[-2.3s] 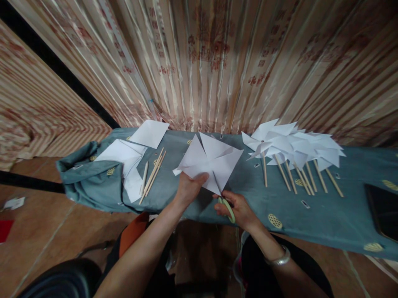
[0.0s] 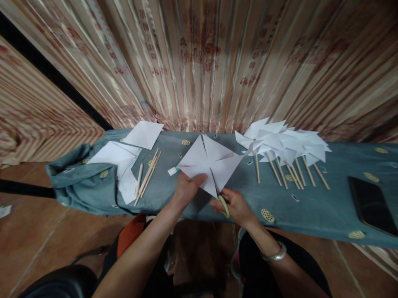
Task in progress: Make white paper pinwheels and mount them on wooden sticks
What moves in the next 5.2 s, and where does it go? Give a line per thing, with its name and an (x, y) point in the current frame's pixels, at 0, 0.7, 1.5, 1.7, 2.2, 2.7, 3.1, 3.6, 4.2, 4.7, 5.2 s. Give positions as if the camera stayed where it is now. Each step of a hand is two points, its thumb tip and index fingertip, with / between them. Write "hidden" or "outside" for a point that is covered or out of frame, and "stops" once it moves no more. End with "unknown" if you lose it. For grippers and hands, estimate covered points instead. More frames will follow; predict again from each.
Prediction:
white paper square with diagonal cuts: (208, 163) (217, 173) (209, 182) (215, 174) (212, 184) (208, 173) (210, 175) (210, 177) (206, 182) (202, 179) (202, 179)
green-handled scissors: (220, 198) (224, 212) (253, 183) stops
green and white glue stick: (175, 170) (175, 170) (175, 170) (175, 170) (175, 170) (175, 170) (175, 170) (175, 170) (175, 170) (177, 167) (197, 185)
white glue stick cap: (172, 171) (172, 171) (172, 171) (172, 171) (172, 171) (172, 171) (172, 171) (172, 171) (172, 171) (171, 171) (193, 185)
left hand: (208, 175)/(203, 170) (209, 176)/(202, 161) (202, 180)/(199, 169) (206, 177)/(203, 164) (196, 188)/(186, 167) (209, 196)/(213, 182) (210, 198)/(210, 182) (210, 199)/(210, 182) (207, 194)/(207, 177) (175, 172)/(176, 167) (198, 188)/(200, 182)
right hand: (209, 203)/(213, 200) (213, 220)/(216, 212) (253, 188)/(257, 183) (252, 186)/(257, 182) (256, 185)/(259, 180) (216, 186)/(212, 185) (219, 190)/(213, 185) (231, 194)/(227, 194) (248, 195)/(243, 189) (224, 188)/(220, 185) (210, 180)/(210, 180)

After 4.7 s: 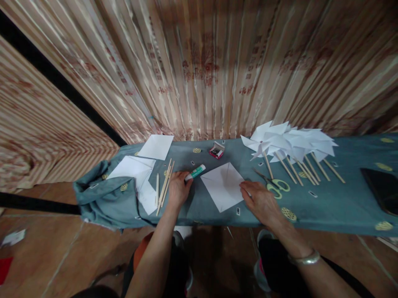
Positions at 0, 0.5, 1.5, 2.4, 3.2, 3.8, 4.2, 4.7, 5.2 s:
green and white glue stick: (196, 173) (223, 186) (243, 171) (237, 176) (232, 175) (229, 176) (227, 177) (227, 178) (230, 180)
white glue stick cap: (188, 178) (213, 189) hidden (193, 178) stops
left hand: (191, 179)/(191, 174) (218, 191)/(218, 186) (203, 180)/(203, 168) (236, 212)/(232, 192) stops
right hand: (242, 190)/(237, 187) (230, 182)/(229, 183) (244, 168)/(243, 174) (231, 180)/(234, 178) (227, 180)/(232, 179) (225, 181)/(228, 179) (224, 182)/(226, 180) (224, 184)/(226, 182) (227, 185)/(228, 182)

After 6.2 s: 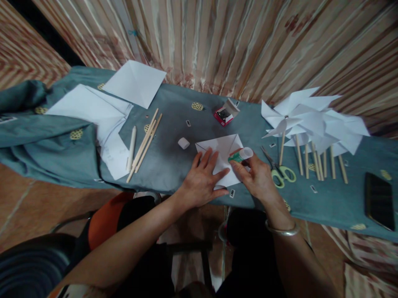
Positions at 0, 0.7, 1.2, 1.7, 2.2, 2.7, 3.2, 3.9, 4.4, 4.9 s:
white paper square with diagonal cuts: (221, 159) (221, 160) (220, 160) (220, 159) (222, 160) (236, 162) stops
green and white glue stick: (240, 155) (236, 150) (232, 153) (234, 156) (245, 154) (265, 150) (245, 155) (230, 159) (227, 161) (196, 141)
white glue stick cap: (183, 143) (183, 143) (183, 143) (183, 143) (183, 143) (192, 148) (202, 152) (208, 156) (212, 160) (182, 146)
left hand: (229, 195)/(230, 170) (229, 195)/(229, 170) (230, 195)/(228, 170) (230, 194)/(228, 170) (230, 195)/(229, 171) (194, 156)/(208, 142) (200, 155)/(202, 147) (209, 163)/(212, 153) (211, 166)/(214, 157) (190, 150)/(189, 142)
right hand: (232, 162)/(234, 156) (228, 157)/(232, 154) (223, 159)/(227, 157) (227, 162)/(228, 159) (238, 158)/(240, 154) (278, 143)/(260, 148) (253, 150)/(248, 151) (237, 160)/(235, 154) (234, 161)/(232, 156) (237, 158)/(235, 151)

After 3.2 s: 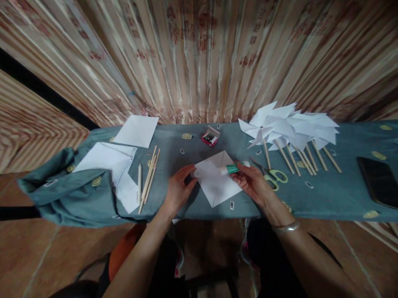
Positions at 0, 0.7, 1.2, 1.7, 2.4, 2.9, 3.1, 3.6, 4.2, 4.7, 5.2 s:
green and white glue stick: (233, 169) (222, 175) (220, 178) (191, 166) (178, 167) stops
white glue stick cap: (198, 174) (203, 176) (207, 179) (180, 172) (169, 173) stops
left hand: (196, 177)/(197, 169) (205, 182)/(205, 173) (206, 185)/(208, 176) (187, 174)/(185, 168) (205, 197)/(210, 192) (206, 197)/(211, 193) (207, 195)/(211, 192) (216, 202)/(219, 201) (215, 200)/(220, 193) stops
right hand: (237, 164)/(235, 165) (225, 175)/(225, 170) (223, 177)/(223, 172) (226, 173)/(225, 167) (234, 189)/(226, 186) (235, 190)/(227, 185) (234, 195)/(226, 186) (234, 199)/(228, 191) (225, 192)/(224, 193) (226, 191)/(224, 191) (228, 193)/(215, 183)

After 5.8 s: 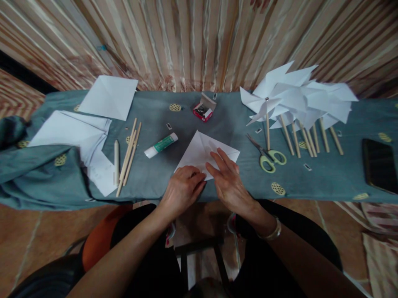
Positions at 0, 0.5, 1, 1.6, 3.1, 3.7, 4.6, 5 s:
left hand: (204, 182)/(206, 177) (199, 177)/(202, 175) (205, 180)/(211, 171) (208, 184)/(209, 184) (213, 192)/(218, 185) stops
right hand: (217, 177)/(200, 165) (235, 158)/(234, 142) (235, 166)/(229, 159) (238, 176)/(227, 164) (217, 167)/(217, 171) (217, 168)/(217, 170) (217, 168)/(216, 169) (218, 169)/(208, 169)

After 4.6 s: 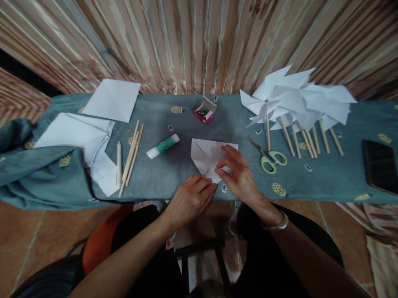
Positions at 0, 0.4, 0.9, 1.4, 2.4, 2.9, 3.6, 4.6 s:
left hand: (215, 193)/(217, 187) (214, 192)/(218, 188) (215, 192)/(217, 189) (213, 190)/(216, 185) (217, 200)/(218, 192) (211, 193)/(212, 190) stops
right hand: (218, 169)/(217, 170) (218, 170)/(209, 169) (218, 178)/(203, 169) (232, 162)/(223, 146) (235, 165)/(234, 156) (235, 180)/(222, 176) (219, 175)/(219, 176) (215, 173)/(215, 177)

